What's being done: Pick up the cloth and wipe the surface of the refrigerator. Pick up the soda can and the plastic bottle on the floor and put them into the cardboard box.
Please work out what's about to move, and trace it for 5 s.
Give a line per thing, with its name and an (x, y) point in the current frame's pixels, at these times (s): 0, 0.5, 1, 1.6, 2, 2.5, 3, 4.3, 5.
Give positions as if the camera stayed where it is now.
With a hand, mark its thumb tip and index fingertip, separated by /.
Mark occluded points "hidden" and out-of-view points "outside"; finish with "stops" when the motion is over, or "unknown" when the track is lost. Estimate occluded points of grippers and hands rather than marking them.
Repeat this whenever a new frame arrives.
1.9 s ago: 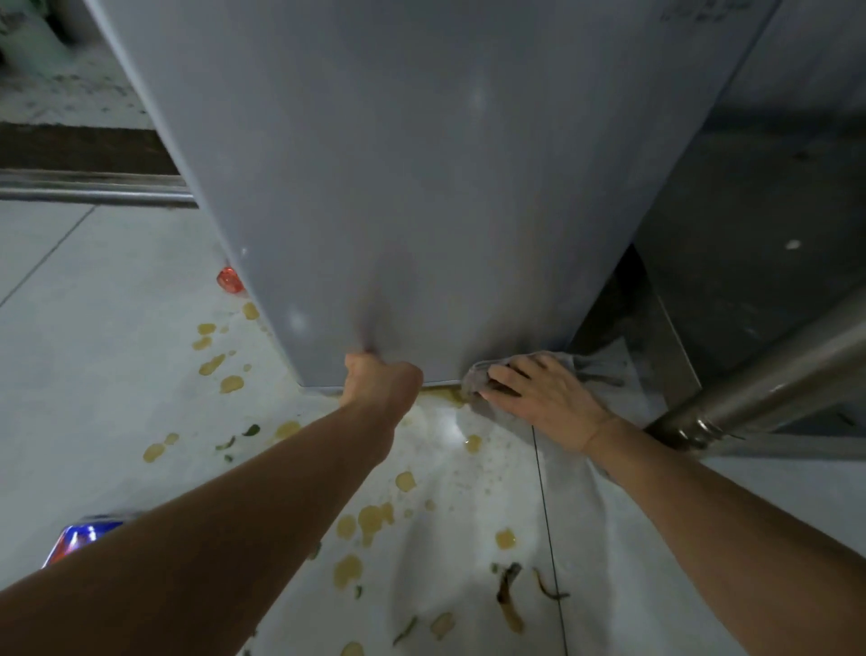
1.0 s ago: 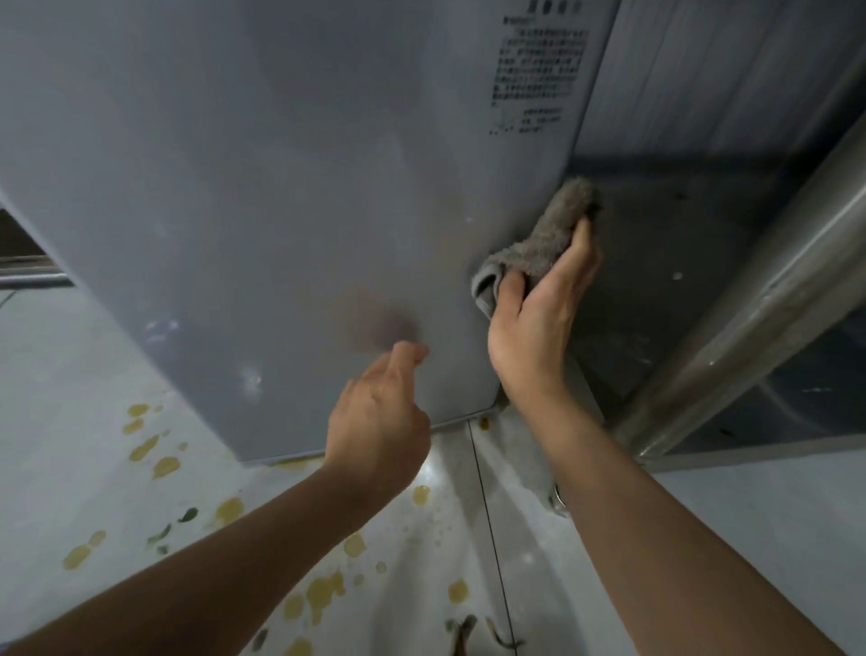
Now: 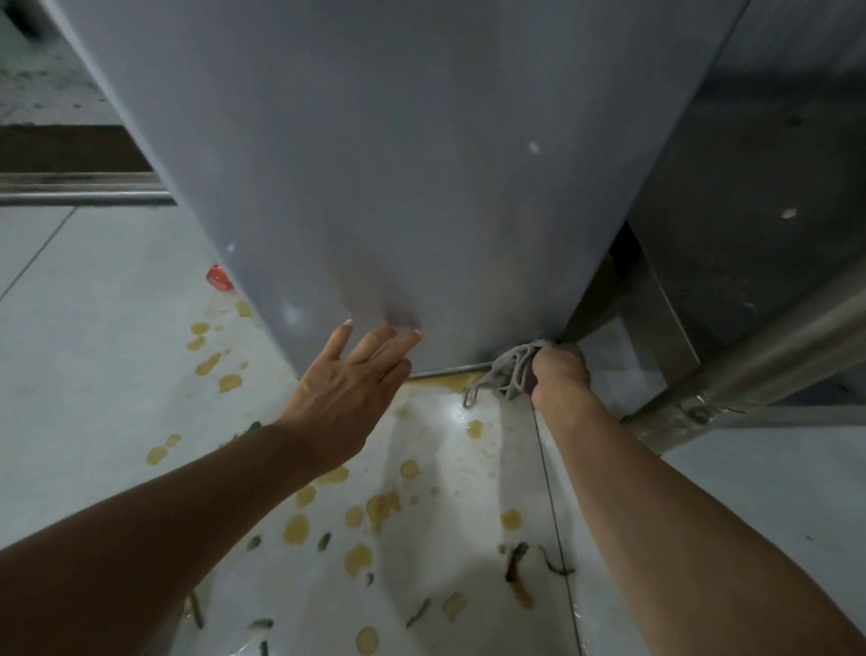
grey cloth: hidden hidden (313, 389) (249, 433) (268, 377) (290, 222) hidden hidden hidden
left hand: (358, 414)/(394, 376) (280, 415)/(326, 366) (228, 396)/(257, 333) (143, 396)/(173, 324) (79, 368)/(99, 263) outside unknown

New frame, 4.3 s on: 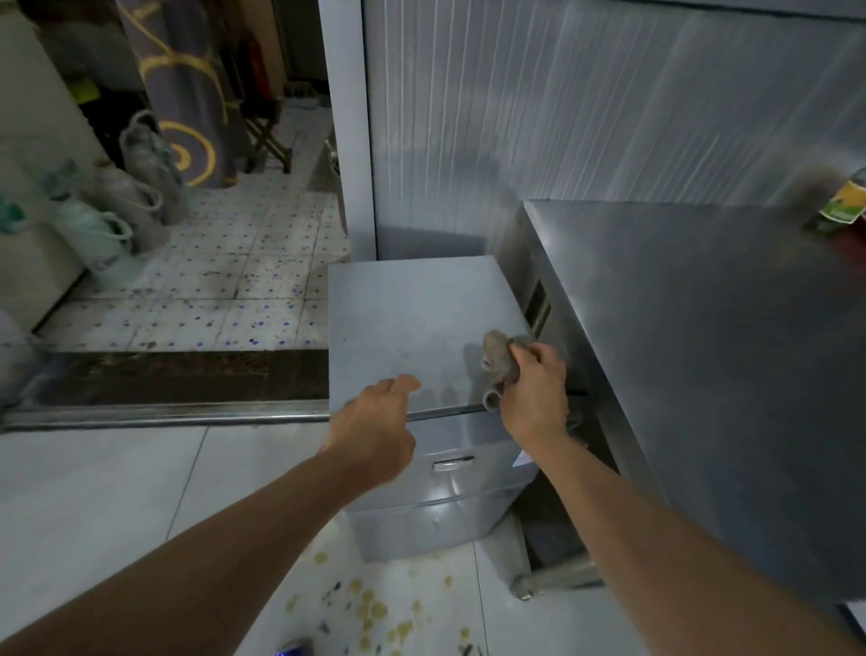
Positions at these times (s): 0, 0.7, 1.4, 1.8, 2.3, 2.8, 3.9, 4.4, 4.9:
grey cloth: (499, 363) (515, 393) stops
crushed blue beer can: (294, 651) (294, 651) (294, 651) (294, 651) (294, 651) (294, 651) (242, 553) (292, 490) (310, 491)
left hand: (399, 429)/(415, 378) (365, 497)/(367, 417) outside outside outside outside (139, 557)/(160, 513) (229, 457)/(245, 430) (286, 454)/(296, 436)
right hand: (501, 375)/(509, 342) (426, 470)/(457, 392) outside outside outside outside (236, 547)/(252, 545) (290, 481)/(304, 484) (310, 483)/(319, 489)

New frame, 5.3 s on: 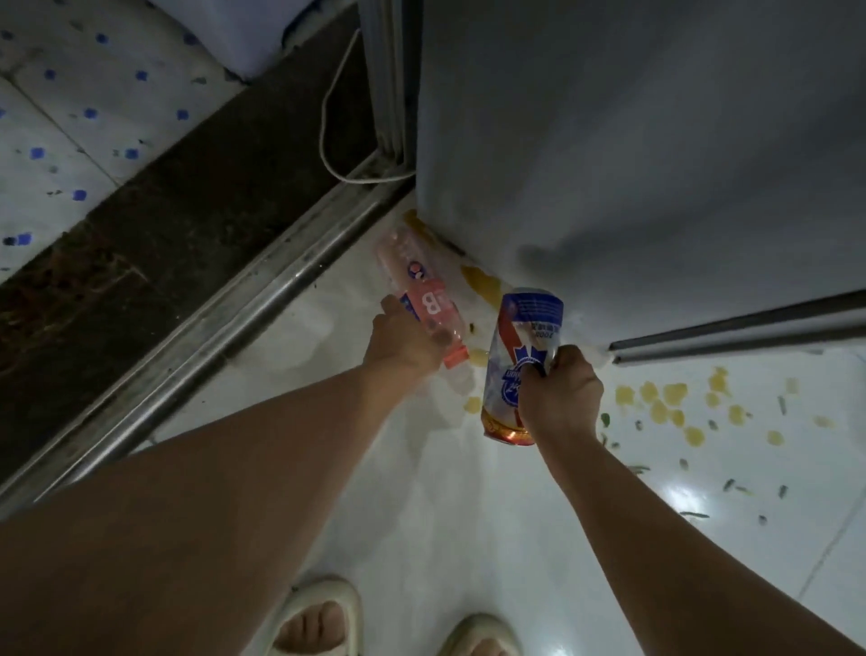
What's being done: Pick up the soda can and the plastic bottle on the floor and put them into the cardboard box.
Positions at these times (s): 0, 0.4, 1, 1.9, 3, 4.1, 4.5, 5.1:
crushed blue beer can: (520, 367) (521, 360) (631, 456) hidden hidden hidden hidden hidden
pink-label plastic bottle: (424, 293) (423, 283) (413, 341) hidden hidden hidden hidden hidden
left hand: (449, 330)/(398, 305) (459, 292)/(388, 284) (477, 375)/(368, 306) unknown
right hand: (543, 362)/(545, 361) (542, 354)/(543, 352) (684, 450)/(675, 438) unknown

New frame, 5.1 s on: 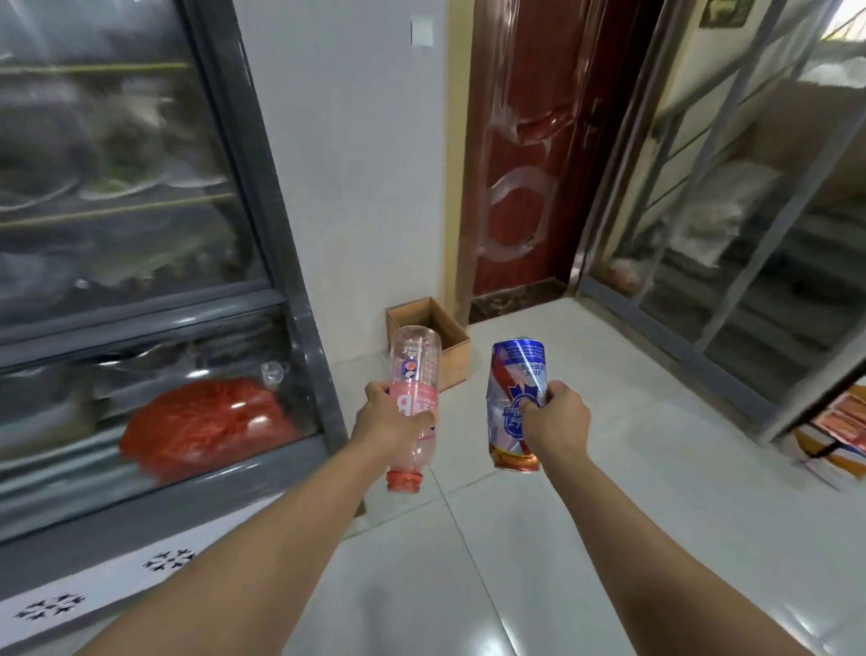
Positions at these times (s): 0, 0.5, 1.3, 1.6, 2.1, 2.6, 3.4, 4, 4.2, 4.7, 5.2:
crushed blue beer can: (516, 404) (502, 282) (476, 237) (460, 259) (445, 308) (439, 342) (446, 356) (446, 356) (446, 356) (446, 356) hidden
pink-label plastic bottle: (413, 400) (434, 284) (437, 246) (427, 268) (425, 311) (430, 353) (427, 360) (427, 360) (427, 360) (427, 360) hidden
left hand: (433, 410)/(394, 388) (447, 284)/(421, 279) (448, 241)/(428, 246) (437, 263)/(420, 269) (433, 306)/(417, 314) (437, 349)/(418, 357) (432, 329)/(420, 334) (426, 257)/(413, 262) (430, 248)/(412, 254) (447, 246)/(426, 260) (490, 313)/(476, 342)
right hand: (522, 399)/(533, 391) (504, 277)/(514, 273) (475, 231)/(480, 232) (458, 254)/(462, 255) (444, 304)/(448, 303) (441, 344)/(444, 340) (442, 328)/(445, 322) (436, 260)/(436, 255) (441, 250)/(438, 244) (450, 245)/(439, 240) (478, 308)/(448, 302)

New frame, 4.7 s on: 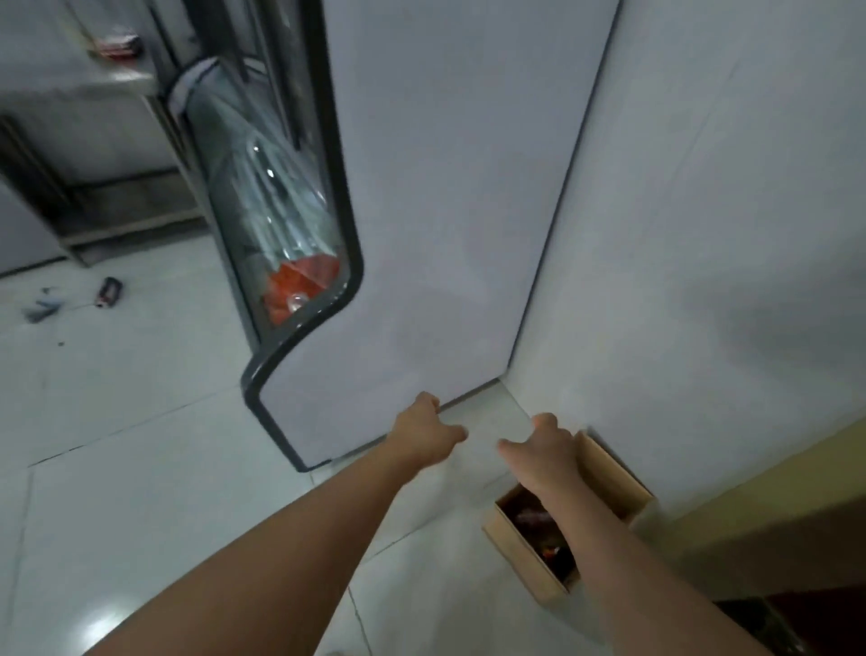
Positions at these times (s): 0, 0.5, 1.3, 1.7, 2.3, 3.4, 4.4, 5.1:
left hand: (464, 425)/(434, 398) (92, 494)/(62, 476) outside outside outside outside outside (79, 285)/(81, 286)
right hand: (500, 439)/(534, 417) (172, 482)/(229, 431) outside outside outside outside (16, 219)/(40, 219) (95, 290)/(118, 285)

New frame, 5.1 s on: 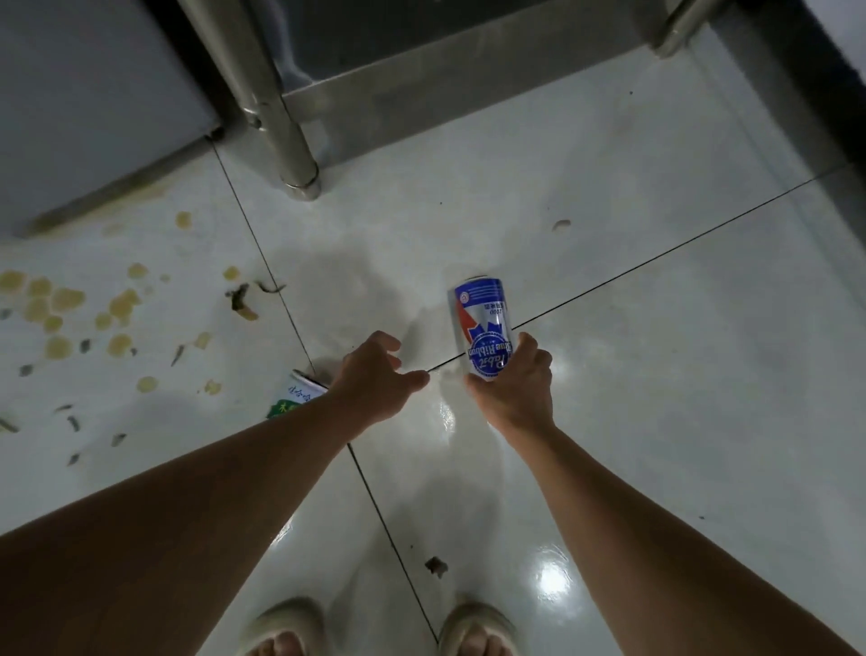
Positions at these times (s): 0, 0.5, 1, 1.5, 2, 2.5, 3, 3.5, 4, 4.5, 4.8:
blue beer can: (484, 329) (453, 334) (372, 339) (381, 304) hidden hidden hidden hidden hidden hidden hidden
white and green can: (294, 399) (296, 407) (299, 414) (249, 377) hidden hidden hidden hidden hidden hidden hidden
left hand: (430, 373)/(400, 346) (346, 381)/(326, 348) (303, 440)/(264, 407) (267, 411)/(206, 387) unknown
right hand: (465, 371)/(521, 334) (433, 371)/(483, 340) (351, 378)/(396, 338) (349, 363)/(416, 309) unknown

